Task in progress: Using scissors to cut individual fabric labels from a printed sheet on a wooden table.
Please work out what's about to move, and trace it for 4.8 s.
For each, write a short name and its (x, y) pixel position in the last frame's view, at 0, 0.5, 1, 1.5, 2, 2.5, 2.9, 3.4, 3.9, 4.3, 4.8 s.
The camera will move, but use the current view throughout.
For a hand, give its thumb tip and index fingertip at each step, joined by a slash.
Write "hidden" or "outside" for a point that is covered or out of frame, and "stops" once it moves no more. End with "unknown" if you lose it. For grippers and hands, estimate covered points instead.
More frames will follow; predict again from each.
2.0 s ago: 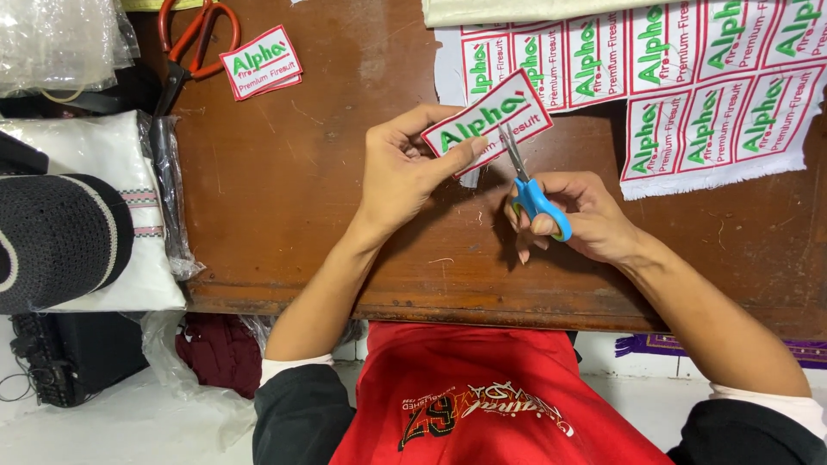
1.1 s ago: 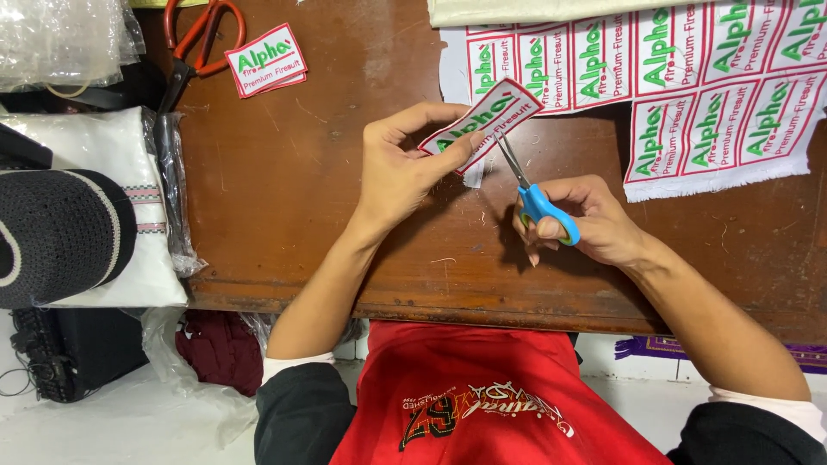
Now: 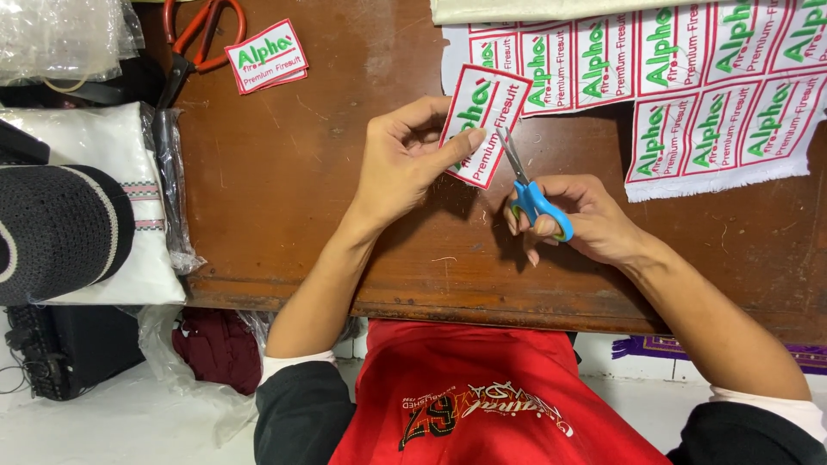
Alpha fabric label with red border: (483, 127) (474, 135) (467, 141) (465, 138) (464, 134) (465, 138) (466, 136) stops
small blue-handled scissors: (526, 187) (523, 188) (522, 193) (521, 200) (513, 186) (513, 181) (513, 179) (516, 176) (519, 174) (522, 173) (524, 170)
left hand: (487, 134)/(480, 106) (471, 140)/(469, 102) (465, 146)/(464, 94) (461, 146)/(464, 88) (462, 144)/(452, 72) (464, 142)/(457, 91) (463, 142)/(458, 96) (465, 142)/(456, 96) (466, 140)/(449, 99) (468, 138)/(444, 106) (467, 133)/(434, 106)
right hand: (527, 224)/(520, 226) (524, 230)/(532, 227) (534, 234)/(547, 233) (528, 249)/(551, 241) (505, 218)/(557, 207) (512, 209)/(558, 196) (512, 201)/(553, 193) (519, 193)/(557, 190) (519, 189)/(563, 192) (521, 186)/(565, 193) (526, 183)/(564, 192)

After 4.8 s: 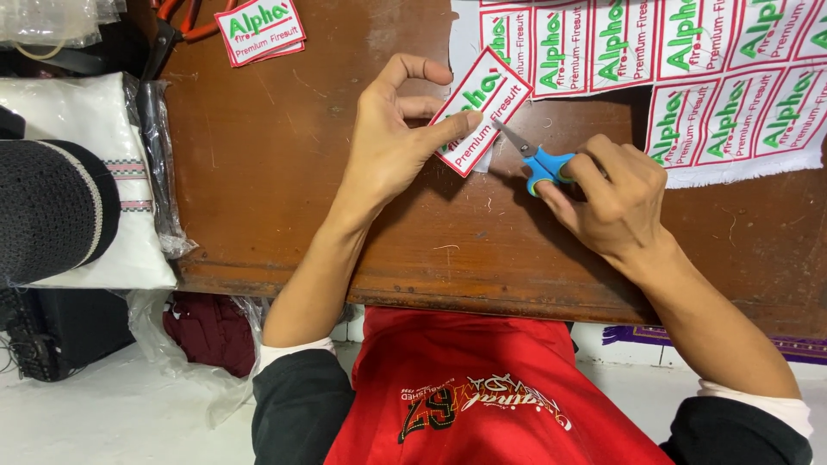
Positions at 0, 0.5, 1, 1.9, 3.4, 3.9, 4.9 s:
Alpha fabric label with red border: (478, 112) (456, 78) (449, 83) (469, 81) (482, 113) (482, 109) (480, 102)
small blue-handled scissors: (535, 156) (515, 181) (540, 157) (558, 139) (543, 145) stops
left hand: (480, 116)/(446, 85) (457, 87)/(440, 51) (448, 95)/(463, 69) (476, 100)/(482, 73) (480, 119)/(499, 104) (495, 134)/(502, 102) (494, 128)/(498, 104)
right hand: (536, 170)/(575, 180) (524, 194)/(568, 173) (584, 140)/(597, 159) (581, 150)/(593, 145) (558, 164)/(589, 156) stops

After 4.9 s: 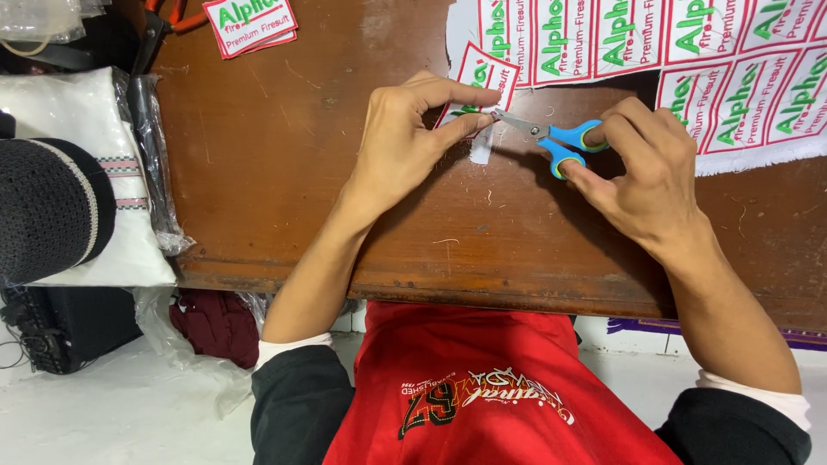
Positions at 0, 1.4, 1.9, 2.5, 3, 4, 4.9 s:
Alpha fabric label with red border: (476, 93) (473, 99) (473, 100) (476, 91) (471, 98) (512, 164) (522, 118)
small blue-handled scissors: (544, 134) (545, 134) (547, 133) (560, 122) (560, 121) (574, 117) (549, 155)
left hand: (491, 120)/(495, 95) (488, 117)/(493, 103) (489, 116)/(494, 102) (489, 120)/(493, 52) (491, 108)/(490, 72) (531, 144)/(538, 141) (506, 106)/(512, 92)
right hand: (558, 153)/(595, 145) (563, 147)/(594, 146) (566, 145)/(597, 147) (575, 139)/(611, 143) (582, 135)/(611, 141) (559, 151)/(605, 153) (560, 197)/(547, 210)

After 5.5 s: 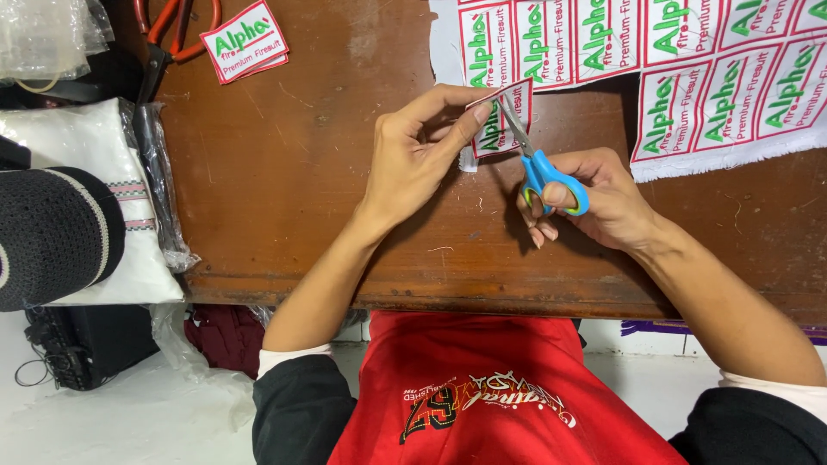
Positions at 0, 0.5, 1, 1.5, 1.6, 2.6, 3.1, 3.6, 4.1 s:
Alpha fabric label with red border: (500, 120) (504, 113) (509, 115) (520, 114) (519, 114) (510, 114) (505, 118) (508, 119) (533, 119)
small blue-handled scissors: (532, 159) (531, 155) (522, 160) (521, 163) (520, 162) (521, 163) (521, 158) (518, 157) (587, 119)
left hand: (483, 115)/(492, 102) (482, 114)/(490, 96) (480, 117)/(488, 87) (474, 115)/(483, 101) (475, 114)/(484, 100) (469, 106)/(480, 96) (474, 114)/(483, 101) (477, 112)/(486, 98) (490, 121)/(488, 70)
right hand: (547, 196)/(535, 211) (542, 194)/(534, 206) (521, 203)/(525, 201) (521, 204)/(518, 200) (523, 206)/(514, 200) (510, 213)/(542, 204) (514, 188)/(550, 186) (510, 186)/(548, 180) (551, 151)/(592, 147)

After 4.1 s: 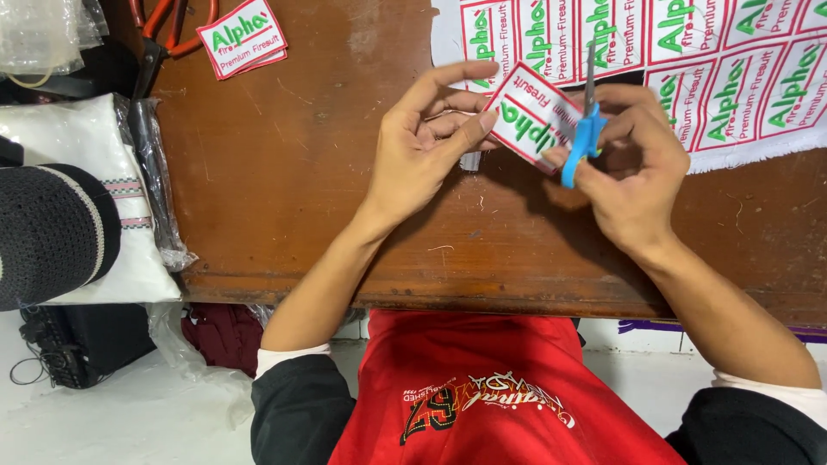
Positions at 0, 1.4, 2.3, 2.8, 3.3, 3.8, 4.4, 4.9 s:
Alpha fabric label with red border: (535, 119) (529, 126) (512, 127) stops
small blue-handled scissors: (589, 119) (544, 143) (530, 147) (533, 145) (533, 144) (546, 137) (534, 144) (532, 145)
left hand: (491, 120)/(490, 69) (491, 134)/(493, 100) (474, 139)/(486, 103) (474, 138)/(487, 102) (474, 138)/(484, 102) (468, 133)/(483, 97) (467, 134)/(488, 101) (466, 139)/(487, 100)
right hand: (553, 151)/(594, 147) (545, 163)/(589, 155) (539, 170)/(577, 154) (544, 166)/(581, 154) (542, 158)/(582, 156) (554, 151)/(591, 153) (543, 161)/(583, 153) (541, 166)/(580, 153)

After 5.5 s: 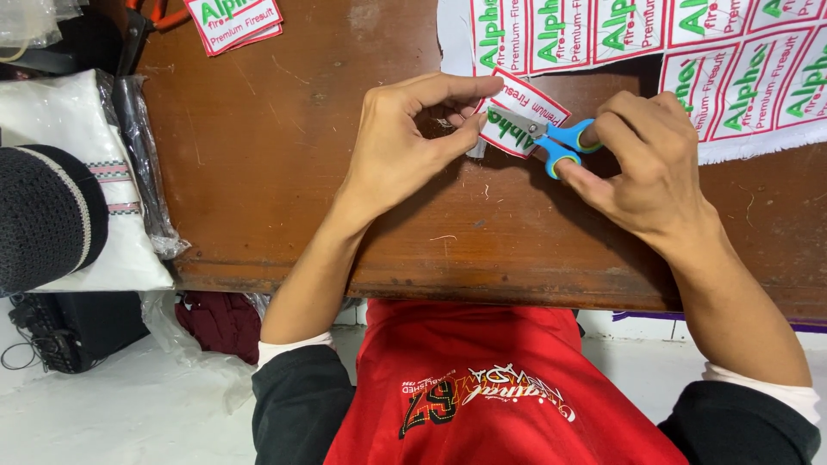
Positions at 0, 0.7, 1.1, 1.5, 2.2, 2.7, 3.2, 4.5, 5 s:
Alpha fabric label with red border: (519, 114) (524, 99) (534, 97) (520, 55) (517, 61) (495, 52) (497, 54) (526, 77) (544, 97)
small blue-handled scissors: (543, 134) (543, 133) (546, 129) (544, 135) (560, 121) (549, 133) (549, 134) (587, 103) (570, 109)
left hand: (474, 125)/(498, 83) (475, 116)/(497, 72) (491, 115)/(483, 29) (487, 106)/(483, 76) (493, 110)/(481, 52) (490, 117)/(494, 69) (493, 121)/(497, 72) (503, 137)/(524, 98) (517, 153)/(543, 119)
right hand: (554, 148)/(593, 149) (551, 151)/(593, 149) (555, 144)/(597, 144) (545, 158)/(594, 146) (568, 134)/(611, 131) (557, 155)/(605, 145) (557, 148)/(602, 141) (550, 142)/(606, 139) (562, 150)/(600, 144)

